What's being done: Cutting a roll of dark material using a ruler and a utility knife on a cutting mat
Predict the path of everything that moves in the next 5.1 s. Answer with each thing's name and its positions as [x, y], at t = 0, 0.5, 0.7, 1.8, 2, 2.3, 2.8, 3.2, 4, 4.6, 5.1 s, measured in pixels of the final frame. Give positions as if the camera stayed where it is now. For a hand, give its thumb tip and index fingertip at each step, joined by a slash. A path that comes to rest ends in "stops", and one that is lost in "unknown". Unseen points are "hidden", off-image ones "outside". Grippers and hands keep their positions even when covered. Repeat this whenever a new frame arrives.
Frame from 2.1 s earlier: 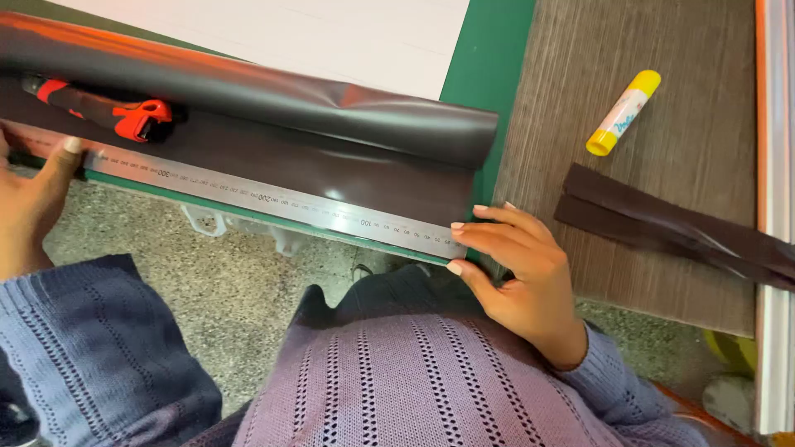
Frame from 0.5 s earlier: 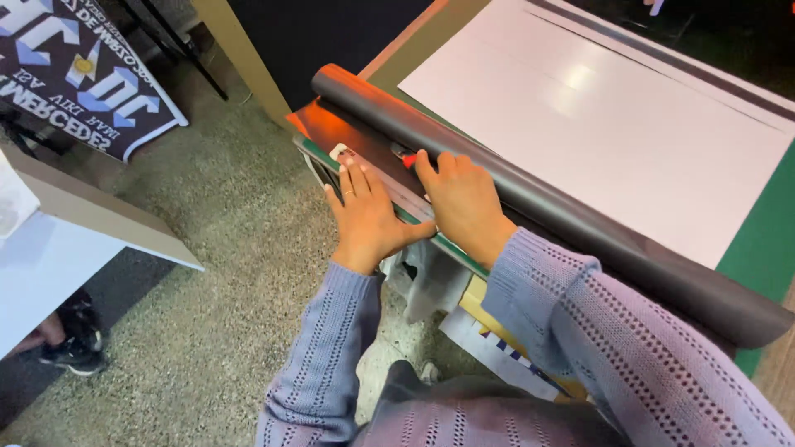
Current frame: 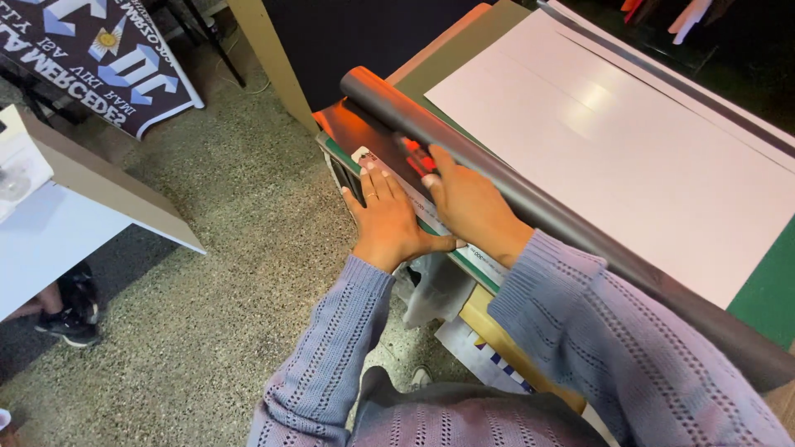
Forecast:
red and black utility knife: [425, 164] [401, 165] [394, 164] [417, 181] [419, 185] [439, 202] [485, 244] [519, 275] [552, 303] [630, 369] [636, 375]
long steel ruler: [478, 258] [470, 253] [468, 251] [485, 270] [488, 273] [496, 285] [482, 267] [485, 269] [509, 293] [509, 290] [521, 302]
left hand: [460, 250]/[385, 174] [463, 253]/[384, 173] [463, 253]/[386, 171] [452, 251]/[383, 171] [451, 254]/[383, 171] [455, 253]/[384, 174] [457, 252]/[383, 175] [458, 248]/[380, 168] [512, 288]/[433, 221] [506, 282]/[432, 216] [556, 327]/[468, 240]
right hand: [430, 183]/[433, 157] [405, 175]/[398, 152] [397, 177]/[387, 155] [434, 208]/[428, 188] [440, 213]/[431, 192] [460, 229]/[451, 207] [516, 283]/[493, 246] [557, 332]/[537, 283] [608, 374]/[583, 323] outside/[665, 391] outside/[671, 399]

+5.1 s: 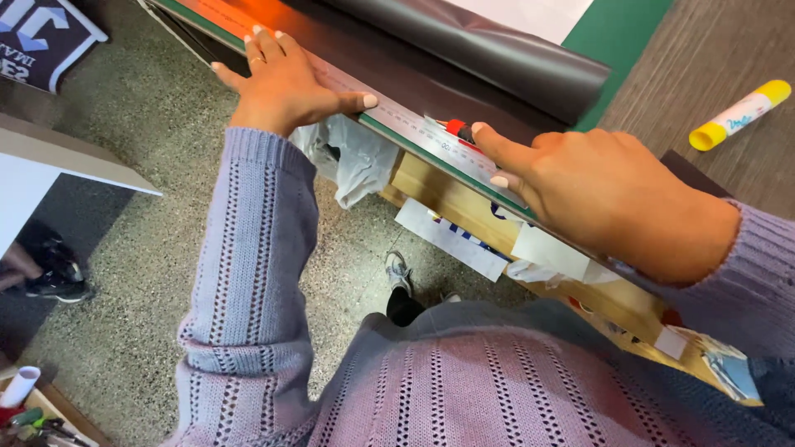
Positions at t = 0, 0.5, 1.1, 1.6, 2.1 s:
red and black utility knife: [466, 133] [527, 170] [589, 217] [573, 48] [653, 54]
long steel ruler: [348, 89] [343, 86] [334, 84] [335, 85] [381, 110]
roll of dark material: [348, 12] [348, 12] [348, 12] outside [406, 14]
left hand: [378, 102]/[277, 31] [378, 104]/[271, 32] [373, 103]/[269, 34] [375, 104]/[274, 35] [428, 134]/[321, 61]
right hand: [502, 183]/[481, 136] [579, 237]/[547, 177] [641, 289]/[613, 221] [568, 116]/[590, 83] [623, 122]/[656, 91]

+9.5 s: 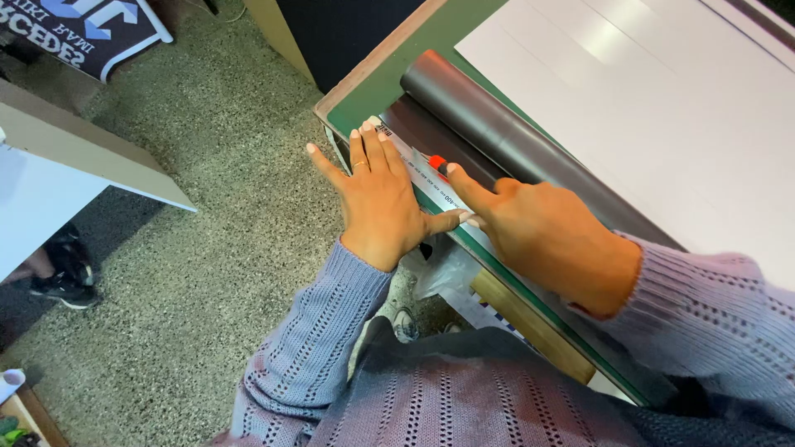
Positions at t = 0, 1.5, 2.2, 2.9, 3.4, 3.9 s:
red and black utility knife: [445, 169] [694, 176] [723, 191] stops
long steel ruler: [497, 248] [540, 289] [509, 257] [532, 274] [517, 235] [527, 228]
left hand: [464, 219]/[388, 136] [408, 210]/[379, 139] [349, 162]/[351, 129] [383, 102]/[374, 106] [370, 67]/[369, 108] [393, 134]/[382, 114]
right hand: [494, 221]/[451, 173] [699, 211]/[706, 190] [506, 305]/[506, 276] [527, 297]/[526, 241] [535, 261]/[521, 258] [534, 240]/[523, 241]

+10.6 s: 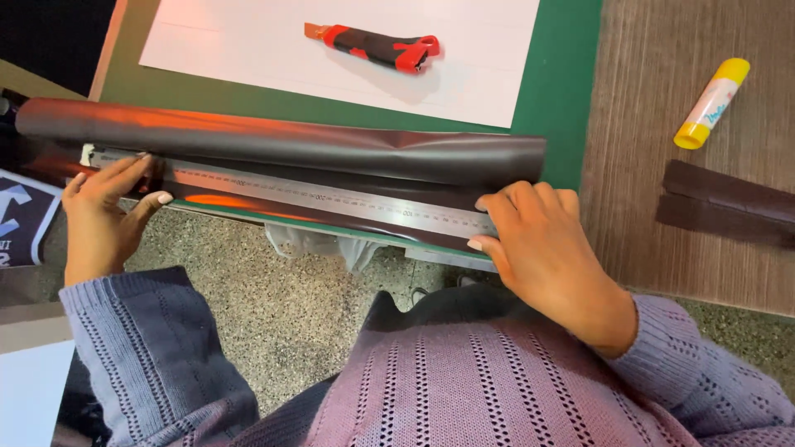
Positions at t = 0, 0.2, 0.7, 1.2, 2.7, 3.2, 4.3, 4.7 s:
long steel ruler: [283, 191] [290, 193] [295, 200] [296, 201] [312, 214] [313, 211] [314, 206] [301, 206]
left hand: [170, 194]/[154, 160] [167, 195]/[154, 157] [165, 198]/[156, 159] [168, 199]/[157, 160] [175, 201]/[161, 173] [159, 192]/[156, 164] [159, 190]/[154, 160] [151, 194]/[148, 162]
right hand: [476, 242]/[485, 211] [487, 247]/[494, 222] [507, 263]/[500, 232] [520, 260]/[503, 231] [520, 257]/[516, 227] [521, 257]/[518, 224] [521, 253]/[516, 225] [518, 249]/[509, 220]

